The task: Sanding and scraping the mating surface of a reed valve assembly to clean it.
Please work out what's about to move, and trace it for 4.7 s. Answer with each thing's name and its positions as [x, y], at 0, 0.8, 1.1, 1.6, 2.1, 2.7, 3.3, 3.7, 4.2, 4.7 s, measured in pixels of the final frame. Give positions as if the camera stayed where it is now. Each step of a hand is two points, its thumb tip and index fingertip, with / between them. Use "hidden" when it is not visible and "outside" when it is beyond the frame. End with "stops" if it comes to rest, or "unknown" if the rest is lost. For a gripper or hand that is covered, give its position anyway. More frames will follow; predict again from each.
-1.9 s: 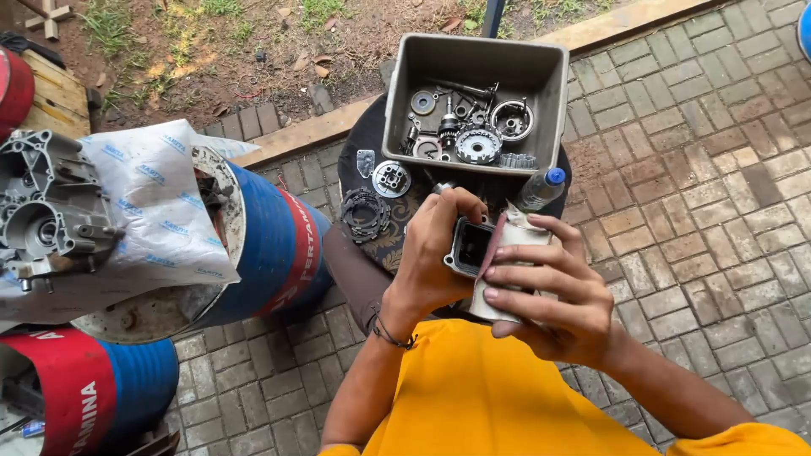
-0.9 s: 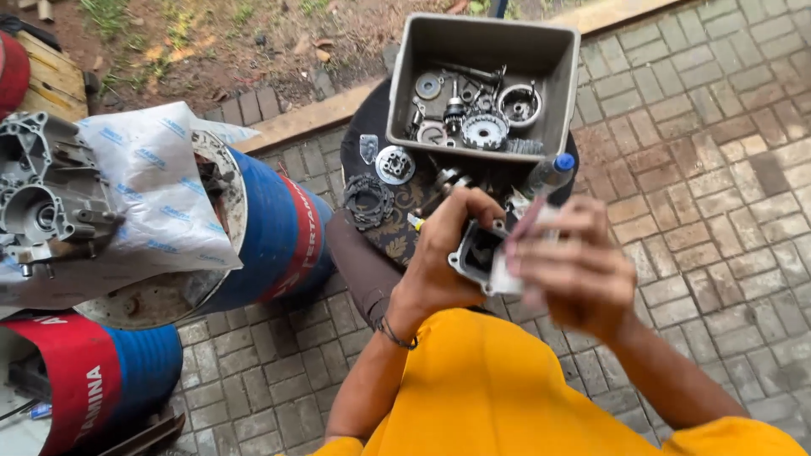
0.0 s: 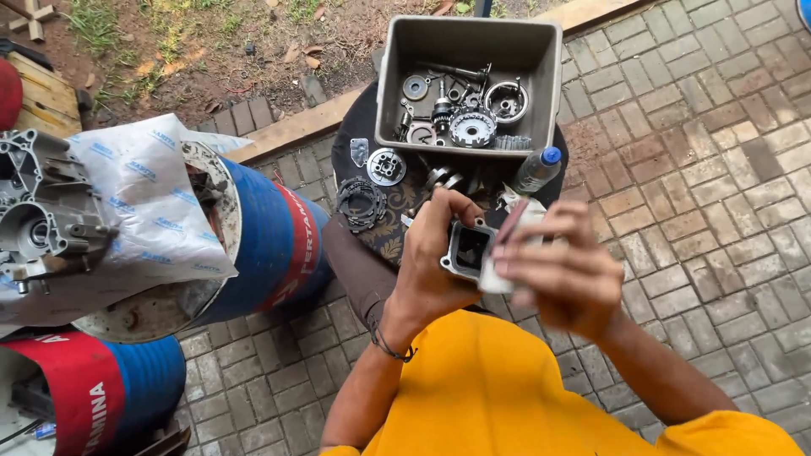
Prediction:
gray metal reed valve assembly: [469, 250] [451, 257] [451, 262] [437, 241] [450, 247] [452, 257] [453, 260] [446, 259] [440, 238] [442, 236]
folded reddish-brown sandpaper: [512, 241] [546, 232] [504, 266] [487, 277] [518, 219] [521, 239] [533, 233] [530, 230] [497, 237] [494, 235]
left hand: [484, 260]/[467, 227] [478, 267]/[443, 228] [465, 249]/[446, 238] [469, 242]/[445, 187] [470, 258]/[449, 206] [466, 274]/[453, 215] [468, 276]/[461, 220] [465, 274]/[456, 218] [462, 234]/[433, 202] [456, 215]/[430, 198]
right hand: [511, 307]/[493, 278] [564, 226]/[550, 216] [510, 250]/[493, 240] [479, 252]/[471, 252] [503, 241]/[479, 254] [512, 281]/[472, 292] [517, 279]/[485, 290] [510, 272]/[481, 286] [488, 299]/[452, 285] [482, 296]/[449, 290]

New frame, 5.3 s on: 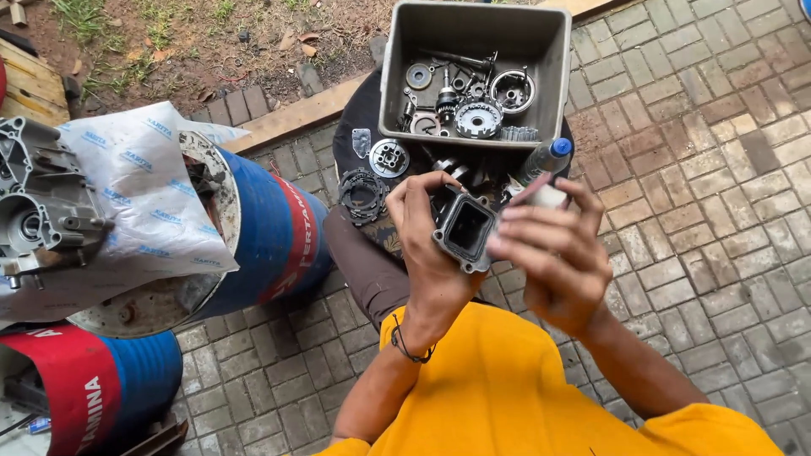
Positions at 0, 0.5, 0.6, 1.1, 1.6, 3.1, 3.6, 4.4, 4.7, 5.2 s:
gray metal reed valve assembly: [465, 232] [464, 242] [466, 245] [458, 245] [460, 248] [460, 241] [462, 235] [466, 240] [460, 242] [449, 250]
folded reddish-brown sandpaper: [533, 203] [534, 214] [535, 223] [531, 213] [530, 203] [523, 209] [528, 204] [549, 206] [535, 224] [526, 221]
left hand: [492, 221]/[456, 193] [482, 244]/[461, 202] [489, 249]/[460, 205] [480, 245]/[454, 204] [491, 251]/[457, 209] [477, 261]/[457, 201] [478, 250]/[455, 196] [484, 255]/[460, 197] [475, 256]/[452, 202] [469, 259]/[446, 206]
right hand: [519, 249]/[491, 245] [510, 264]/[489, 269] [511, 281]/[484, 283] [508, 260]/[486, 261] [520, 252]/[489, 250] [513, 251]/[472, 258] [523, 255]/[484, 257] [547, 240]/[519, 251] [515, 276]/[482, 275] [511, 271]/[478, 278]

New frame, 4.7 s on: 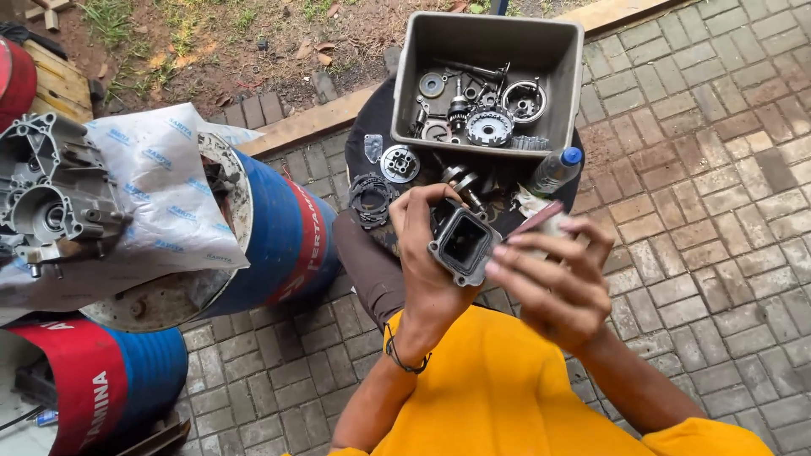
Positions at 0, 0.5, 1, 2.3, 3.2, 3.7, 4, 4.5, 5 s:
gray metal reed valve assembly: [465, 244] [454, 252] [455, 238] [436, 203] [377, 180] [346, 162] [332, 158] [334, 160] [364, 177]
folded reddish-brown sandpaper: [540, 227] [531, 224] [513, 215] [498, 142] [428, 109] [399, 104] [372, 108] [369, 132] [400, 166]
left hand: [480, 259]/[458, 205] [474, 261]/[452, 208] [474, 247]/[440, 200] [474, 225]/[443, 178] [423, 178]/[398, 165] [390, 159]/[378, 151] [372, 157]/[356, 151] [370, 165]/[353, 157] [392, 188]/[383, 177]
right hand: [519, 278]/[486, 277] [515, 273]/[483, 279] [503, 270]/[464, 272] [503, 164]/[479, 181] [423, 155]/[382, 175] [380, 152]/[363, 155] [342, 164]/[330, 162] [340, 194]/[326, 184] [368, 224]/[340, 225]

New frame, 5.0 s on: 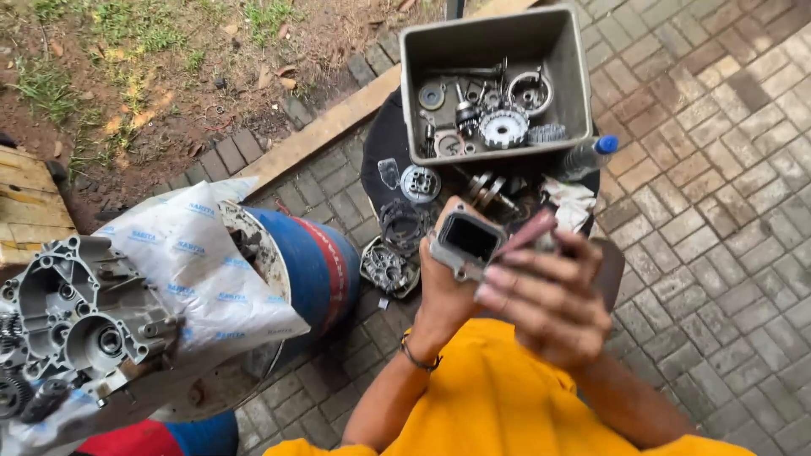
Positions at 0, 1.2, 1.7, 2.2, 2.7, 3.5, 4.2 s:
gray metal reed valve assembly: [466, 242] [530, 246] [544, 261] [489, 287] [451, 277] [389, 290] [400, 245]
folded reddish-brown sandpaper: [531, 237] [614, 205] [632, 208] [577, 239] [521, 261] [485, 246] [485, 255]
left hand: [500, 247]/[489, 239] [583, 246]/[557, 234] [592, 257]/[568, 252] [531, 278]/[509, 273] [486, 263]/[471, 270] [448, 290]/[409, 270] [422, 293]/[447, 228]
right hand: [522, 306]/[477, 307] [621, 249]/[570, 258] [633, 273]/[585, 277] [558, 315]/[524, 319] [517, 337]/[478, 328] [513, 235]/[511, 228] [496, 245]/[494, 239]

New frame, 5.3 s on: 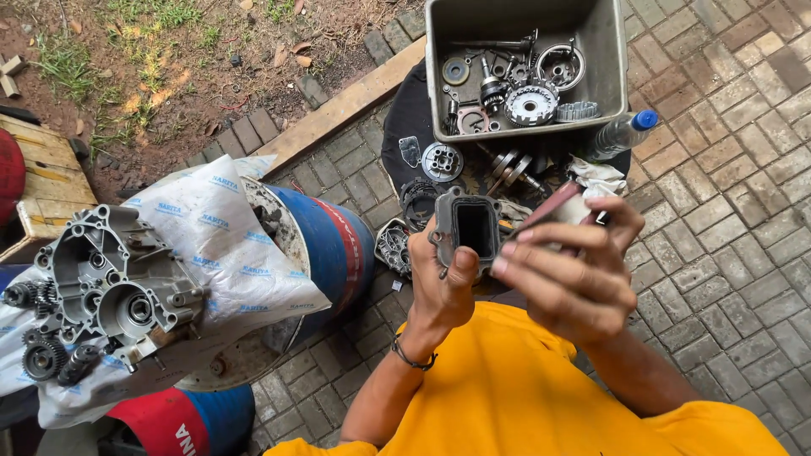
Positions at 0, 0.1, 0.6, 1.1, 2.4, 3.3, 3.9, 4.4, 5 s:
folded reddish-brown sandpaper: [555, 213] [547, 209] [540, 210] [542, 210] [551, 235] [534, 249] [549, 255] [500, 296] [504, 273]
left hand: [466, 250]/[469, 251] [462, 249]/[467, 252] [462, 262]/[472, 233] [460, 264]/[472, 241] [415, 241]/[506, 268] [444, 252]/[472, 282] [446, 249]/[499, 232] [437, 238]/[471, 231] [448, 236]/[464, 244]
right hand: [549, 262]/[490, 284] [548, 259]/[489, 276] [553, 253]/[481, 280] [521, 246]/[487, 272] [550, 238]/[577, 165] [516, 312]/[499, 300] [550, 246]/[557, 218] [496, 256]/[500, 246] [509, 229]/[505, 228]

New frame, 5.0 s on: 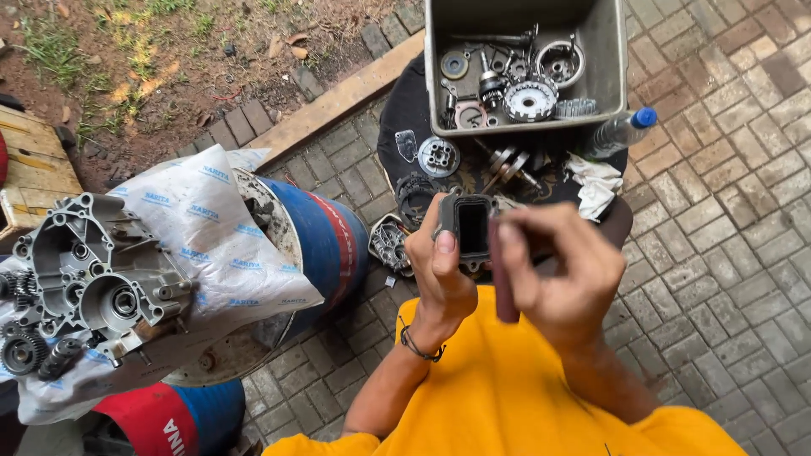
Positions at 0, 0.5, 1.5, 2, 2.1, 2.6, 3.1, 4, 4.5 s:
gray metal reed valve assembly: [468, 229] [471, 225] [482, 248] [476, 254] [470, 249] [466, 252] [451, 226] [471, 235] [474, 235]
folded reddish-brown sandpaper: [503, 269] [498, 296] [517, 279] [511, 281] [499, 316] [500, 296] [561, 272] [514, 281] [518, 292]
left hand: [447, 230]/[462, 239] [443, 226]/[467, 238] [455, 243]/[483, 256] [452, 249]/[481, 254] [442, 249]/[472, 256] [442, 256]/[477, 253] [418, 247]/[470, 218] [443, 260]/[470, 225] [439, 283]/[447, 227]
right hand: [510, 224]/[505, 223] [496, 251]/[495, 244] [524, 226]/[522, 234] [516, 224]/[518, 234] [500, 268]/[493, 274] [496, 248]/[493, 256] [601, 225]/[569, 224] [509, 242]/[507, 234] [527, 244]/[528, 235]

